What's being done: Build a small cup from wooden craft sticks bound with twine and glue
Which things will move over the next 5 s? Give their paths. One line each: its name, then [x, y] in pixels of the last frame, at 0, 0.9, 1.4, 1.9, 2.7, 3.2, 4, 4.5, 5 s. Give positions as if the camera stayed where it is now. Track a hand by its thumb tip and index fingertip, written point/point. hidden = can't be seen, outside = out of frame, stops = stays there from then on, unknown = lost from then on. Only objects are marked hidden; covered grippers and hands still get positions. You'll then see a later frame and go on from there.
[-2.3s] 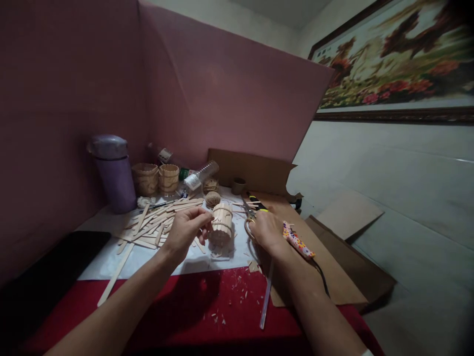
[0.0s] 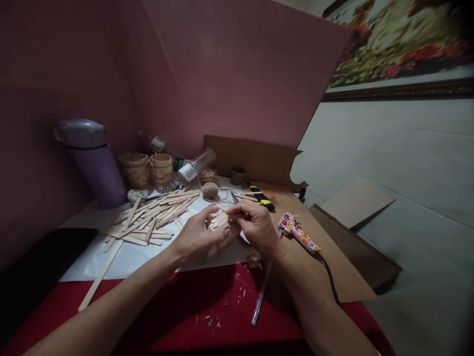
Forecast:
twine-bound craft stick cup: [219, 223] [218, 211] [220, 211] [221, 213] [220, 214] [219, 214] [215, 217] stops
left hand: [225, 231]/[220, 210] [221, 216]/[211, 202] [216, 207]/[212, 209] [216, 213]/[213, 212] [213, 211]/[215, 217] [215, 216]/[211, 217] [211, 211]/[206, 214] [211, 211]/[205, 210] [216, 207]/[212, 199]
right hand: [235, 215]/[225, 215] [236, 202]/[236, 195] [208, 229]/[234, 197] [208, 232]/[233, 194] [212, 234]/[233, 192] [210, 236]/[231, 192] [206, 241]/[227, 192] [207, 239]/[227, 194] [215, 222]/[229, 194]

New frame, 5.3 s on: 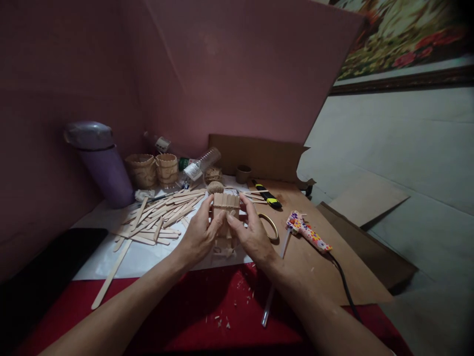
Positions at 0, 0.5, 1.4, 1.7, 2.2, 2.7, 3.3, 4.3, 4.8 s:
left hand: [226, 210]/[221, 195] [224, 205]/[224, 198] [230, 209]/[227, 198] [229, 210]/[226, 197] [228, 208]/[223, 196] [230, 209]/[223, 198] [229, 210]/[222, 198] [223, 212]/[221, 213] [225, 212]/[217, 215]

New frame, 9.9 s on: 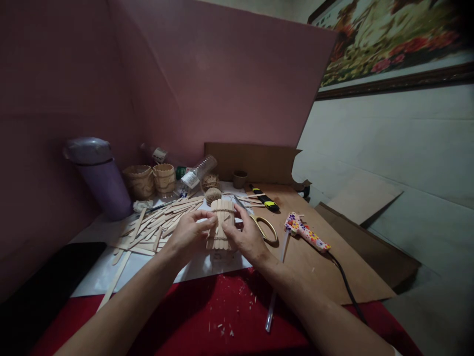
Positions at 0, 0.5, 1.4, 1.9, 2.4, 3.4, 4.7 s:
left hand: [223, 218]/[214, 219] [214, 212]/[209, 214] [227, 218]/[224, 224] [222, 215]/[223, 223] [219, 212]/[210, 212] [233, 229]/[222, 209] [235, 228]/[228, 206]
right hand: [223, 223]/[229, 203] [222, 224]/[226, 205] [228, 218]/[227, 225] [229, 220]/[225, 224] [231, 216]/[231, 220] stops

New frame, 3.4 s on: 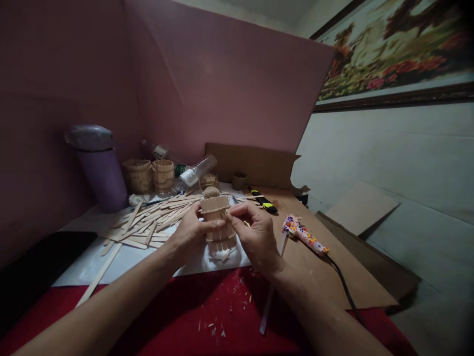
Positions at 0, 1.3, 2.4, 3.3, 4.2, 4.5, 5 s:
left hand: [229, 222]/[220, 204] [232, 221]/[226, 201] [221, 207]/[219, 198] [220, 206]/[220, 199] [223, 209]/[217, 194] [217, 205]/[219, 194] [219, 208]/[219, 195]
right hand: [230, 214]/[230, 218] [227, 212]/[229, 215] [224, 214]/[229, 197] [222, 220]/[227, 194] [222, 216]/[228, 197] stops

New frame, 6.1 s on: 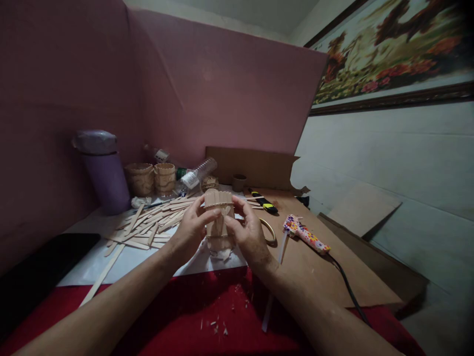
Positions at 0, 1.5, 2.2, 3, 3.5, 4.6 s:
left hand: [222, 209]/[220, 196] [222, 211]/[220, 196] [223, 210]/[220, 195] [222, 211]/[220, 197] [220, 209]/[219, 199] [219, 209]/[214, 211]
right hand: [225, 215]/[229, 196] [223, 215]/[228, 198] [224, 214]/[228, 198] [222, 214]/[227, 199] [226, 219]/[227, 199] [217, 220]/[227, 201]

